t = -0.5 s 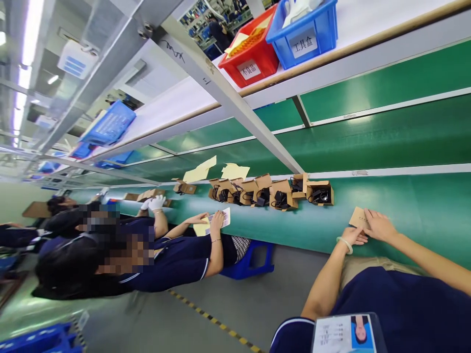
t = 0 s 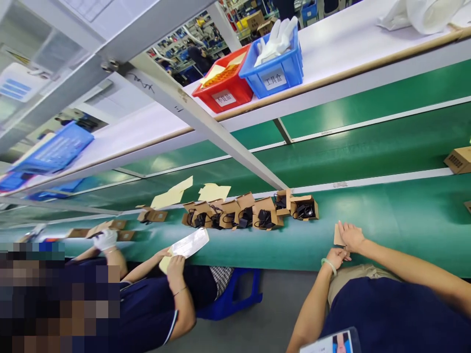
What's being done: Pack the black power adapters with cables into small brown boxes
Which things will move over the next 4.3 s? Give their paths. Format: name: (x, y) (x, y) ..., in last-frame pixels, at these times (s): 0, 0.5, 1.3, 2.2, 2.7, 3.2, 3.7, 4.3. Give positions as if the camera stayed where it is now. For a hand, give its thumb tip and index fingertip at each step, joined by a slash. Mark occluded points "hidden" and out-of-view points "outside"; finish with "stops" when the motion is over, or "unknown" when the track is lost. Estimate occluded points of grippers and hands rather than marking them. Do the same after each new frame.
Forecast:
small brown cardboard box: (341, 235) (345, 234) (351, 232) (350, 228) (344, 228) stops
black power adapter with cable: hidden (349, 239) (349, 239) (350, 239) (350, 238) (343, 236) (328, 230) (332, 234)
small black plug head: hidden hidden (359, 242) (380, 241) (378, 240) (352, 234) hidden hidden
right hand: (347, 245)/(338, 225) (355, 213)/(350, 205) (364, 242)/(366, 245) (382, 238)/(382, 243) (381, 238)/(380, 244) (353, 232)/(357, 238) (346, 236)/(349, 237) (336, 231)/(329, 229)

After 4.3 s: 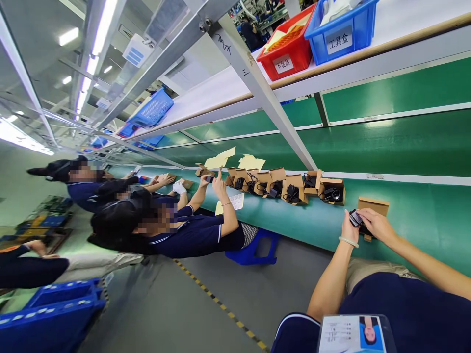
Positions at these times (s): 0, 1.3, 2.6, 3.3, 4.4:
right hand: (362, 217)/(354, 214) (362, 219)/(360, 222) (365, 213)/(365, 218) (364, 220)/(364, 221) (361, 220)/(364, 227)

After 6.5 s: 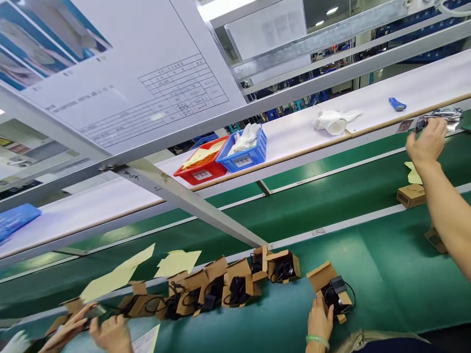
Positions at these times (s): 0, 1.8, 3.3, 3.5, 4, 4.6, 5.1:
small brown cardboard box: (328, 288) (313, 270) stops
small brown cardboard box: (436, 238) hidden (383, 277) (393, 282) (395, 284) (401, 285) (405, 282)
left hand: (329, 305)/(324, 298) (355, 299)/(354, 300) (392, 302)/(396, 310) (394, 311)/(399, 320) (393, 294)/(373, 283) (368, 284)/(372, 290) (396, 300)/(392, 292)

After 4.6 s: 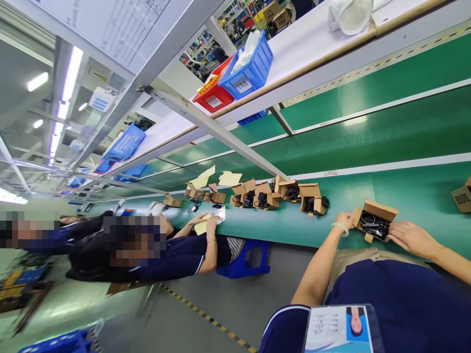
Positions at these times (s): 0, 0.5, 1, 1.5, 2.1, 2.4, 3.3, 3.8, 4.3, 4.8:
black power adapter with cable: (373, 225) (375, 225) (355, 217) (347, 228) (376, 228) (376, 229) (361, 230) (360, 229) (362, 230) (368, 229)
left hand: (354, 217)/(356, 221) (372, 231)/(372, 226) (353, 220)/(355, 218) (342, 214)/(349, 221) (382, 247)/(379, 222) (384, 241)/(378, 223) (355, 214)/(364, 223) (349, 217)/(372, 228) (349, 220)/(372, 235) (361, 220)/(375, 232)
right hand: (390, 237)/(386, 236) (390, 233)/(388, 233) (384, 229)/(380, 227) (385, 221)/(387, 217) (387, 218)/(384, 214) (382, 220)/(382, 215) (368, 230)/(362, 227) (370, 225)/(364, 223) (370, 226)/(365, 223) (373, 225)/(371, 220)

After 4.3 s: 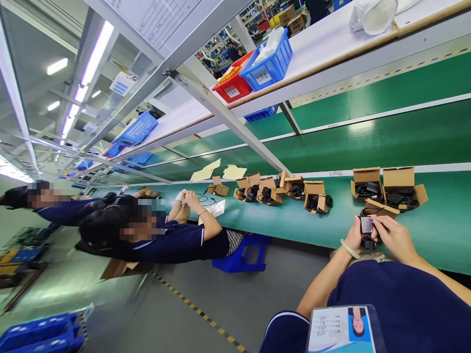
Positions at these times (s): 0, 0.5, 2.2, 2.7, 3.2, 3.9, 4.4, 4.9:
black power adapter with cable: (366, 227) (373, 227) (374, 228) (371, 222) (363, 216) (367, 217) (369, 219) (373, 221)
silver sticker label: (366, 225) (373, 225) (375, 227) (376, 230) (416, 221) (383, 233) (377, 233) (375, 229)
left hand: (354, 216)/(376, 233) (367, 217)/(380, 230) (374, 217)/(377, 232) (353, 206)/(366, 218) (356, 204)/(372, 217) (355, 206)/(377, 221) (357, 207)/(378, 220) (361, 208)/(377, 220)
right hand: (375, 223)/(370, 221) (378, 223)/(376, 219) (376, 223)/(383, 229) (384, 242)/(394, 253) (421, 220)/(430, 236) (383, 233)/(389, 243) (379, 234)/(388, 242) (378, 231)/(387, 240)

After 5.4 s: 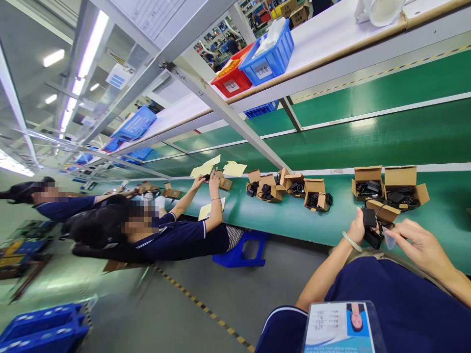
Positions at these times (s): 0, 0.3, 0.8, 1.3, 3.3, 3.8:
small brown cardboard box: (383, 214) (383, 214) (383, 214) (383, 214) hidden (370, 210)
silver sticker label: (389, 238) (377, 229) (375, 228) (385, 225) hidden hidden
right hand: (383, 232)/(386, 240) (378, 232)/(387, 242) (382, 229)/(388, 238) (388, 223)/(392, 233) unknown

